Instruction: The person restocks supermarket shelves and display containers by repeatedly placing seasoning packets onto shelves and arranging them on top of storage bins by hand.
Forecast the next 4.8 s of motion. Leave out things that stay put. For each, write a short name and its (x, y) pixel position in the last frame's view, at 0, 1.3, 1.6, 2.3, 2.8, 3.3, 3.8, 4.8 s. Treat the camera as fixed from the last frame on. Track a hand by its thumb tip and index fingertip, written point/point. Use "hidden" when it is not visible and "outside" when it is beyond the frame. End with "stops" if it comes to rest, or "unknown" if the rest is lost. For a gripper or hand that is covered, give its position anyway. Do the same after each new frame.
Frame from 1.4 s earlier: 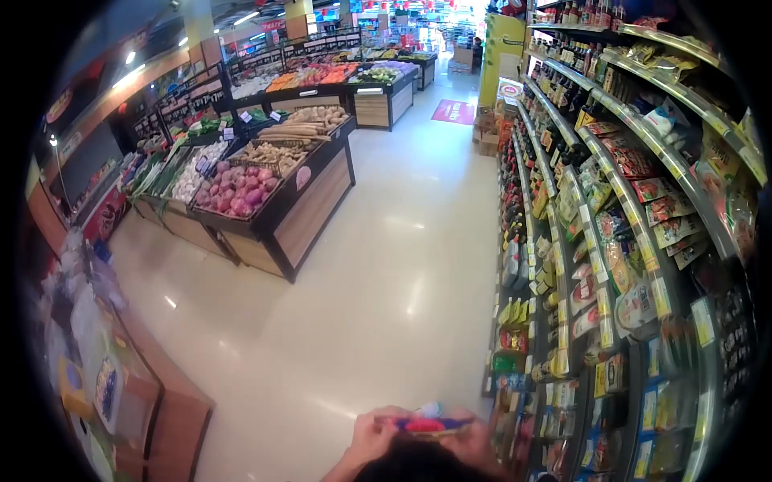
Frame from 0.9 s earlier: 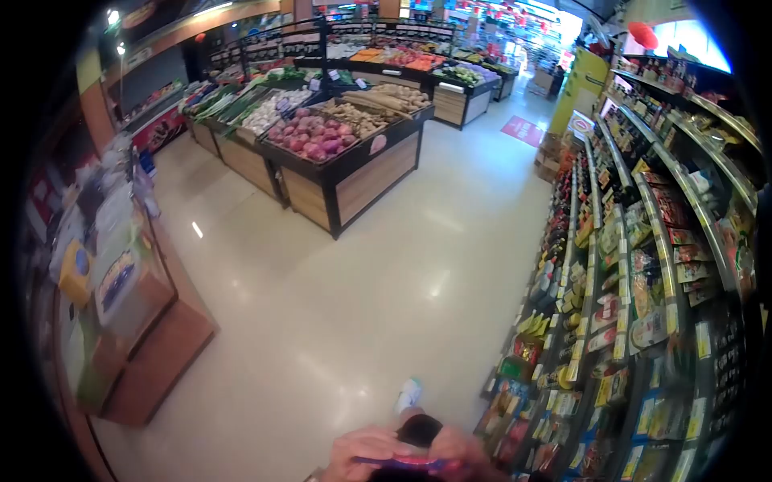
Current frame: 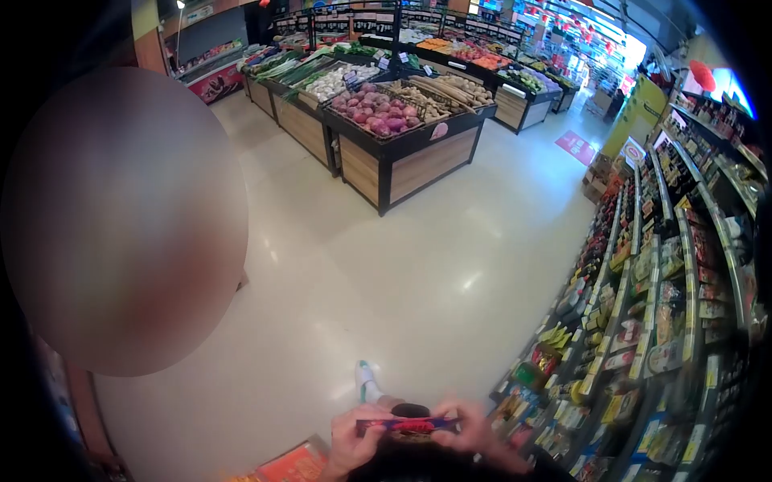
blue and yellow seasoning packet: (408, 430) (233, 289) (204, 281) (160, 236) (151, 225) (148, 191) (134, 190) (127, 187)
left hand: (384, 422)/(386, 416) (251, 327)/(258, 330) (223, 316)/(231, 321) (168, 261)/(174, 262) (162, 248)/(165, 250) (155, 212)/(156, 213) (138, 214)/(135, 217) (136, 213)/(133, 208)
right hand: (427, 429)/(435, 418) (262, 314)/(262, 314) (232, 303)/(236, 308) (184, 256)/(186, 259) (166, 243)/(169, 242) (161, 211)/(163, 210) (145, 206)/(151, 204) (152, 228)/(159, 220)

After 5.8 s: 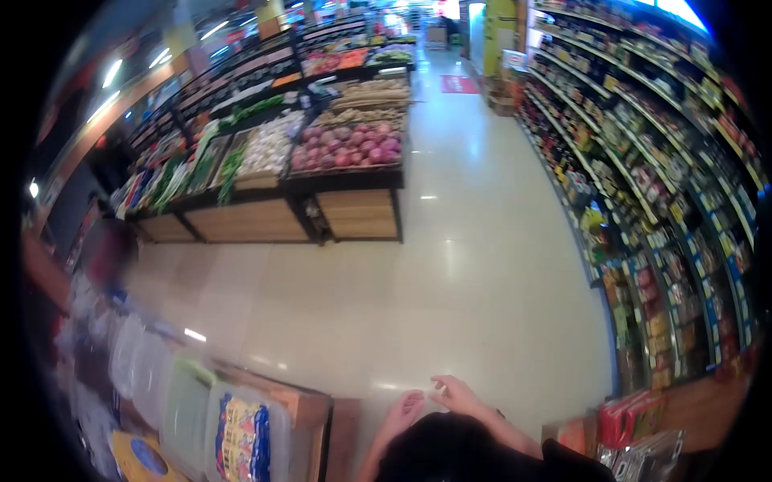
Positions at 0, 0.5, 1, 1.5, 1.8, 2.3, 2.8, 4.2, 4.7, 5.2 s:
blue and yellow seasoning packet: hidden hidden hidden hidden hidden hidden hidden (695, 143) (686, 131) (646, 166)
left hand: (422, 403)/(420, 394) (499, 356)/(500, 354) (567, 303)/(566, 306) (589, 266)/(586, 268) (593, 257)/(590, 260) (611, 216)/(608, 219) (631, 204)/(630, 206) (690, 140)/(692, 137) (677, 128)/(677, 126) (641, 160)/(640, 167)
right hand: (431, 396)/(434, 379) (515, 371)/(519, 361) (577, 334)/(582, 330) (599, 294)/(605, 292) (604, 282)/(609, 281) (621, 240)/(627, 239) (646, 212)/(650, 212) (699, 142)/(705, 147) (688, 129)/(690, 133) (646, 169)/(646, 170)

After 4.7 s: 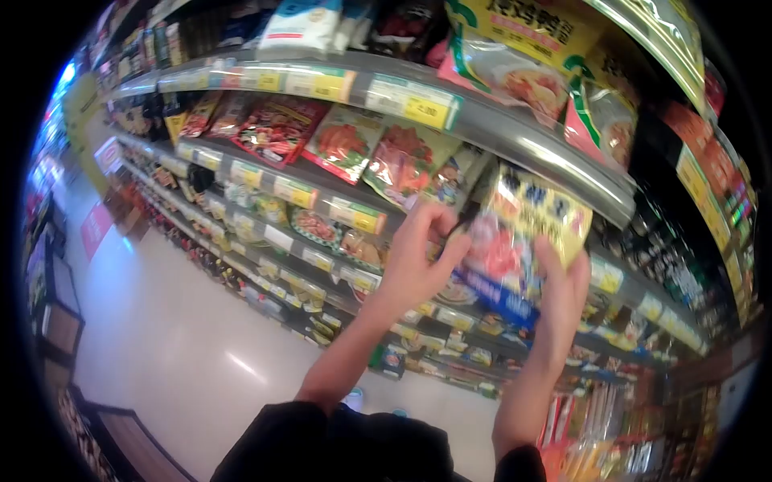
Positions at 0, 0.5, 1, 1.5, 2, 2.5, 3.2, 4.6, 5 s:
blue and yellow seasoning packet: (521, 239) (396, 398) (401, 458) outside outside outside outside hidden hidden
left hand: (459, 236)/(455, 223) (380, 426)/(387, 430) outside outside outside outside unknown
right hand: (542, 239)/(543, 230) (405, 421)/(398, 402) (417, 476)/(403, 468) outside outside outside outside unknown

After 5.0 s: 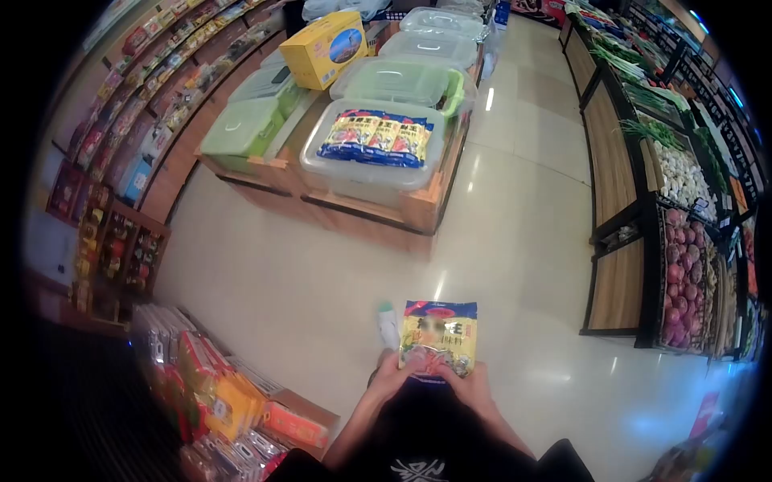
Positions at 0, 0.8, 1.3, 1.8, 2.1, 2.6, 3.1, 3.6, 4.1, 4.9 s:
blue and yellow seasoning packet: (361, 135) (361, 135) (361, 135) (361, 135) (361, 135) (354, 136) (349, 153) (337, 199) (422, 325) (411, 475)
blue and yellow seasoning packet: (438, 340) (363, 254) (386, 178) (391, 143) (393, 139) (400, 143) (400, 143) (400, 143) (400, 143) hidden
left hand: (418, 360)/(423, 350) (338, 240)/(345, 235) (368, 146)/(372, 148) (380, 148)/(375, 118) (381, 148)/(375, 118) (337, 141)/(330, 130) (323, 148)/(329, 145) (305, 190)/(319, 186) (393, 303)/(403, 312) outside
right hand: (440, 370)/(444, 358) (359, 271)/(362, 253) (382, 182)/(396, 174) (390, 156)/(414, 145) (388, 150)/(416, 139) (369, 149)/(380, 145) (340, 158)/(351, 160) (327, 210)/(336, 204) (393, 330)/(408, 329) outside

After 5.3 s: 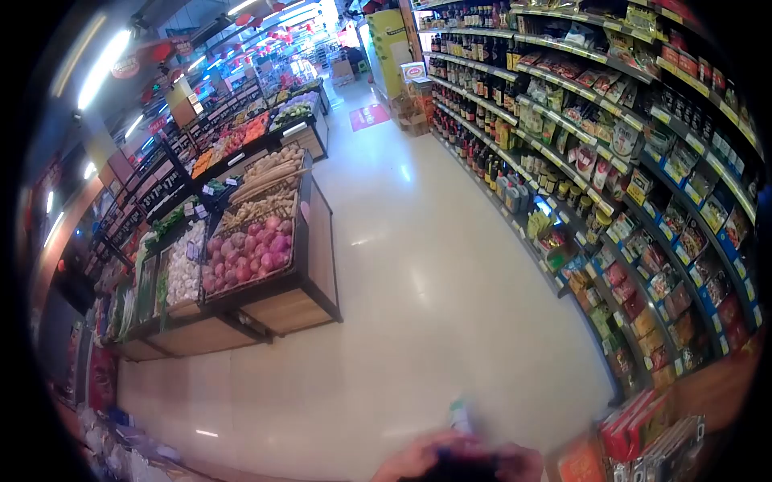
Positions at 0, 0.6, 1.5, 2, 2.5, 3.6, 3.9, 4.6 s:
blue and yellow seasoning packet: (464, 459) (552, 351) (600, 247) (567, 166) (562, 158) (641, 93) (642, 97) (645, 103)
left hand: (442, 457)/(473, 440) (548, 362)/(548, 359) (590, 221)/(586, 226) (555, 169)/(555, 170) (554, 161)/(556, 164) (635, 111)/(640, 103) (637, 114)/(643, 111) (650, 122)/(651, 111)
right hand: (496, 465)/(497, 458) (565, 367)/(564, 357) (607, 250)/(603, 247) (568, 172)/(567, 170) (563, 160)/(563, 161) (644, 104)/(648, 98) (647, 103)/(652, 98) (657, 103)/(659, 101)

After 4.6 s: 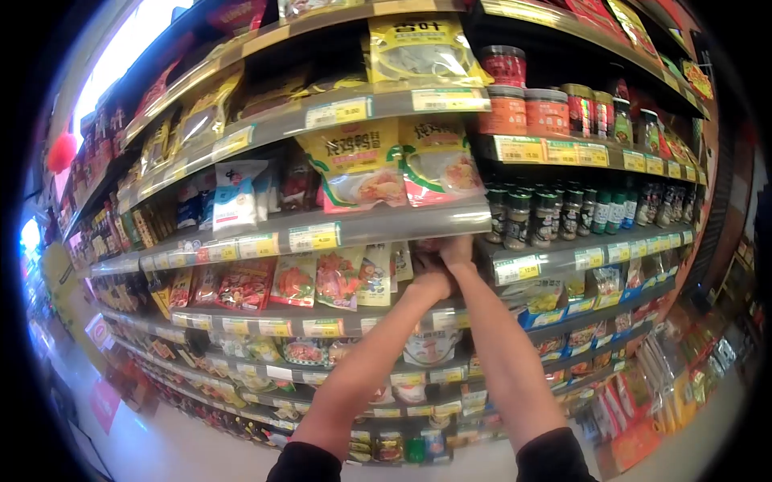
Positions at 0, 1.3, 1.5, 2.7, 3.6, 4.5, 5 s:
left hand: (463, 276)/(442, 247) outside outside outside unknown
right hand: (446, 224)/(445, 216) outside outside outside outside unknown

